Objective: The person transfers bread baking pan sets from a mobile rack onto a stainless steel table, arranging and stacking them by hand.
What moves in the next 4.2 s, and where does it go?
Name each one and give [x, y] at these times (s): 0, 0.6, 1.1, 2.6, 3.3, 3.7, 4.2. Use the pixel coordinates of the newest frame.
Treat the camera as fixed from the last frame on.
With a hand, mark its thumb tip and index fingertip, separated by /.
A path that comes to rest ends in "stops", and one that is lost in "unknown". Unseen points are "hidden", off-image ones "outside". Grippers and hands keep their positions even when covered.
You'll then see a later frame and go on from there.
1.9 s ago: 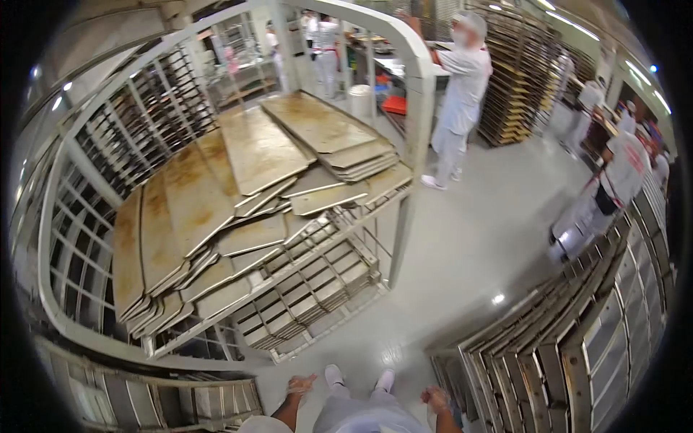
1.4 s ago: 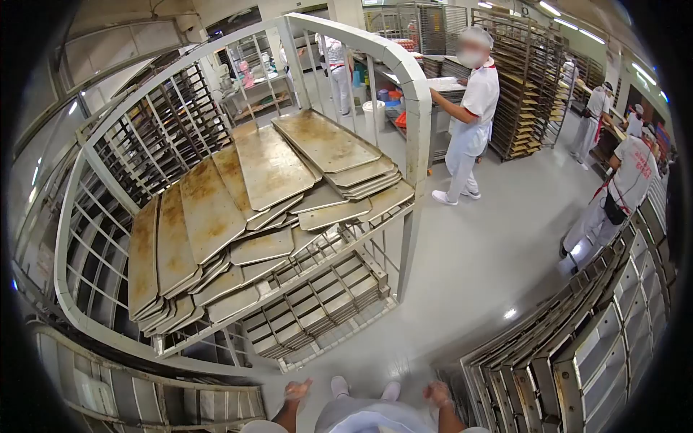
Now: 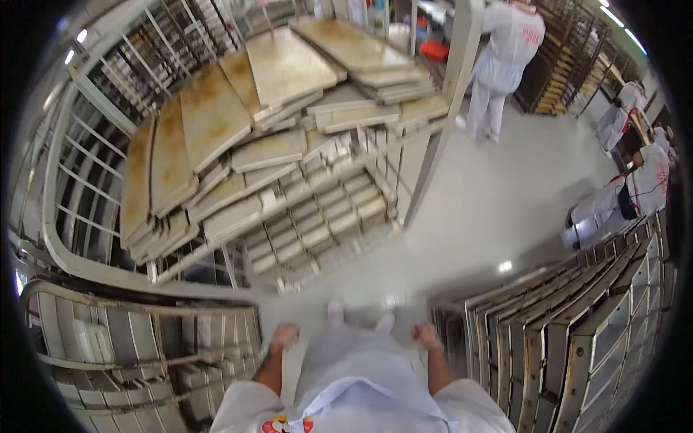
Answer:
six-cavity metal loaf pan set: hidden hidden [257, 235] [309, 350] [334, 397] outside hidden
left hand: [298, 328]/[299, 335] [298, 309]/[296, 302] [263, 274]/[261, 265] [296, 354]/[308, 342] [340, 401]/[350, 390] [370, 370]/[368, 363] [363, 380]/[357, 379]
right hand: [420, 324]/[415, 328] [405, 353]/[403, 354] [356, 359]/[355, 358] [295, 355]/[298, 332] [322, 410]/[352, 391] outside unknown

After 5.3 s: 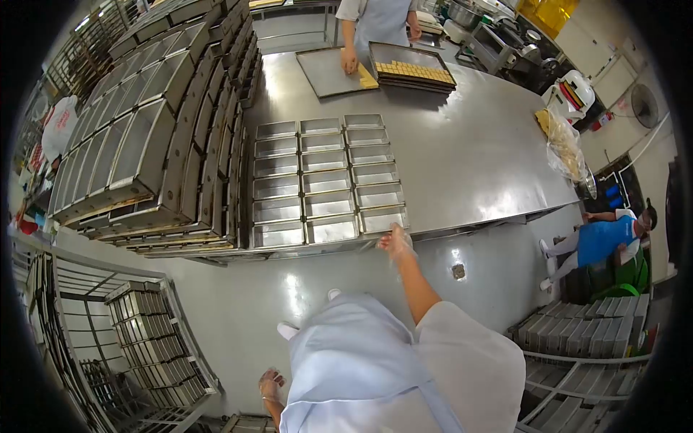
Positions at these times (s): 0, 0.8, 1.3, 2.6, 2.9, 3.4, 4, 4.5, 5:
six-cavity metal loaf pan set: [374, 171] [365, 185] stops
six-cavity metal loaf pan set: hidden hidden hidden [124, 372] [137, 356] [183, 334] [243, 361] [262, 395] [309, 380]
six-cavity metal loaf pan set: hidden hidden hidden [129, 344] [129, 344] [129, 344] [130, 338] [109, 345] [136, 345]
left hand: [272, 370]/[274, 368] [252, 408]/[254, 406] [209, 381]/[209, 380] [127, 371]/[122, 375] [140, 365]/[135, 359] [162, 337]/[163, 332] [156, 345]/[150, 346] [119, 350]/[115, 350] [130, 348]/[133, 344]
right hand: [394, 222]/[388, 231] [388, 229]/[380, 246] [252, 308]/[255, 311] [203, 343]/[207, 343] [142, 353]/[131, 342] [188, 338]/[182, 326] [263, 383]/[274, 373] [277, 403]/[295, 394] [312, 391]/[333, 386]

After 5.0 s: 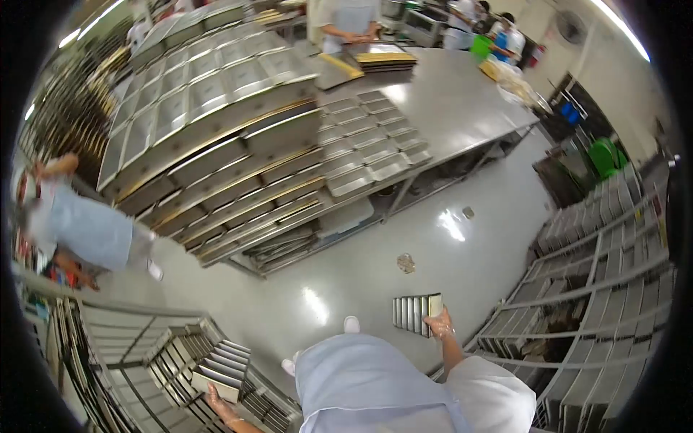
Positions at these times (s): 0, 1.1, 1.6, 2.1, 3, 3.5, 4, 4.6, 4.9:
six-cavity metal loaf pan set: [418, 313] [449, 104] [357, 86] [350, 94] [345, 99] stops
six-cavity metal loaf pan set: [222, 369] [314, 286] [344, 281] [398, 283] [431, 128] [399, 99] [395, 109] [386, 115] [383, 118]
left hand: [209, 383]/[209, 381] [296, 284]/[293, 297] [330, 293]/[328, 317] [384, 291]/[383, 316] [459, 110]/[421, 135] [358, 98]/[346, 116] [350, 134]/[343, 145] [338, 142]/[330, 149] [334, 139]/[327, 146]
right hand: [427, 319]/[440, 306] [507, 134]/[506, 134] [402, 71]/[395, 75] [388, 74]/[383, 81] [405, 101]/[390, 107] [422, 98]/[411, 107] [432, 98]/[426, 108] [428, 101]/[424, 112] [424, 105]/[424, 114]

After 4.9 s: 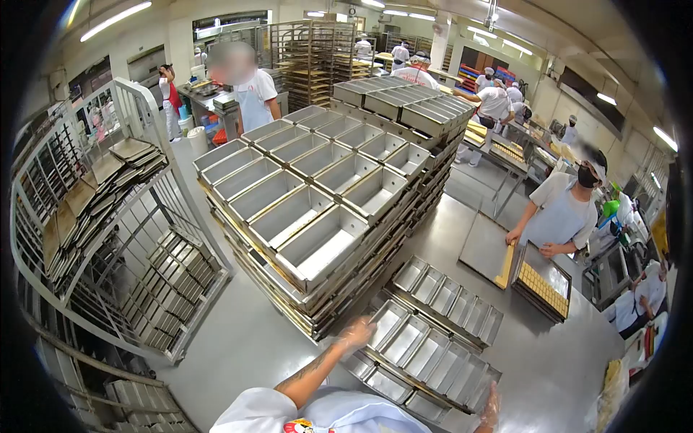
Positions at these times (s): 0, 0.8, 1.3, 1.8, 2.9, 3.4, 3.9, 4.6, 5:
six-cavity metal loaf pan set: [429, 358] [431, 344] [429, 336] [430, 337] [434, 337] [418, 339] stops
left hand: [376, 324]/[372, 320] [370, 314]/[369, 310] [377, 300]/[370, 290] [398, 277]/[391, 273] [373, 308]/[374, 288] [296, 380]/[297, 366] [206, 366]/[212, 363] [183, 308]/[184, 309] [180, 276]/[172, 272]
right hand: [491, 382]/[487, 386] [490, 365]/[490, 373] [485, 354]/[485, 358] [490, 338]/[492, 340] [482, 368]/[480, 366] [379, 392]/[375, 377] [190, 296]/[176, 288] [203, 269]/[203, 277] [242, 337]/[249, 345]

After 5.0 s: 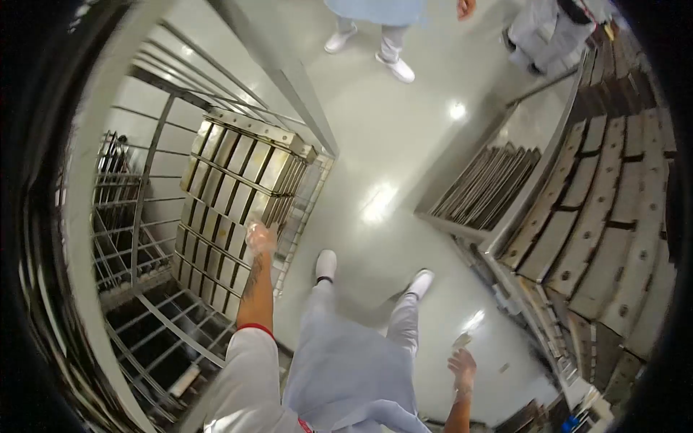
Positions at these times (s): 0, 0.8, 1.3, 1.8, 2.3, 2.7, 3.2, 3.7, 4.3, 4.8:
six-cavity metal loaf pan set: [233, 194] [201, 201] [333, 290] [428, 331] [407, 384] [401, 397] [422, 423] outside [561, 345] [561, 339]
six-cavity metal loaf pan set: [247, 154] [247, 154] [247, 154] [248, 156] [235, 161] [242, 216] [389, 334] [439, 364] [432, 397] [428, 415]
left hand: [275, 224]/[254, 217] [220, 229]/[202, 210] [351, 340]/[342, 307] [297, 182]/[275, 165] [266, 189]/[251, 171] [266, 255]/[245, 224] [382, 396]/[365, 351] [462, 394]/[450, 374] [461, 428]/[433, 417] outside/[435, 429]
right hand: [464, 351]/[461, 348] [411, 364]/[410, 359] [364, 349]/[359, 314] [415, 356]/[441, 339] [396, 403]/[423, 394] [395, 417]/[417, 410] outside outside [579, 403]/[579, 398] [587, 391]/[588, 384]

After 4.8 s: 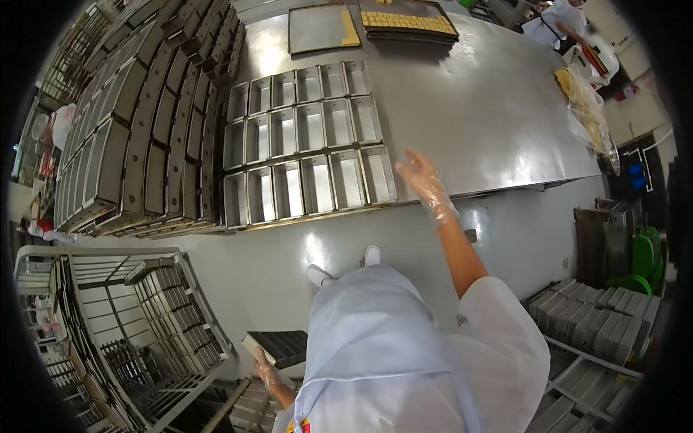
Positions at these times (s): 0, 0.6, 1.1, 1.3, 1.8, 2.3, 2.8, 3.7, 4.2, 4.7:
six-cavity metal loaf pan set: [276, 347] [238, 334] [181, 285] [264, 195] [237, 145] [217, 155] [216, 155] hidden hidden hidden
left hand: [258, 350]/[259, 353] [217, 351]/[215, 346] [89, 293]/[103, 251] [107, 122]/[156, 114] [224, 241]/[228, 237] [209, 230]/[216, 223] [215, 219]/[224, 225] [172, 298]/[179, 289] [163, 313]/[168, 314] [171, 300]/[163, 306]
right hand: [397, 168]/[405, 158] [381, 179]/[384, 160] [297, 280]/[245, 219] [318, 208]/[314, 178] [273, 114]/[292, 118] [254, 115]/[278, 126] [249, 126]/[275, 133] [146, 296]/[151, 286] [143, 285]/[149, 283] [167, 260]/[172, 258]

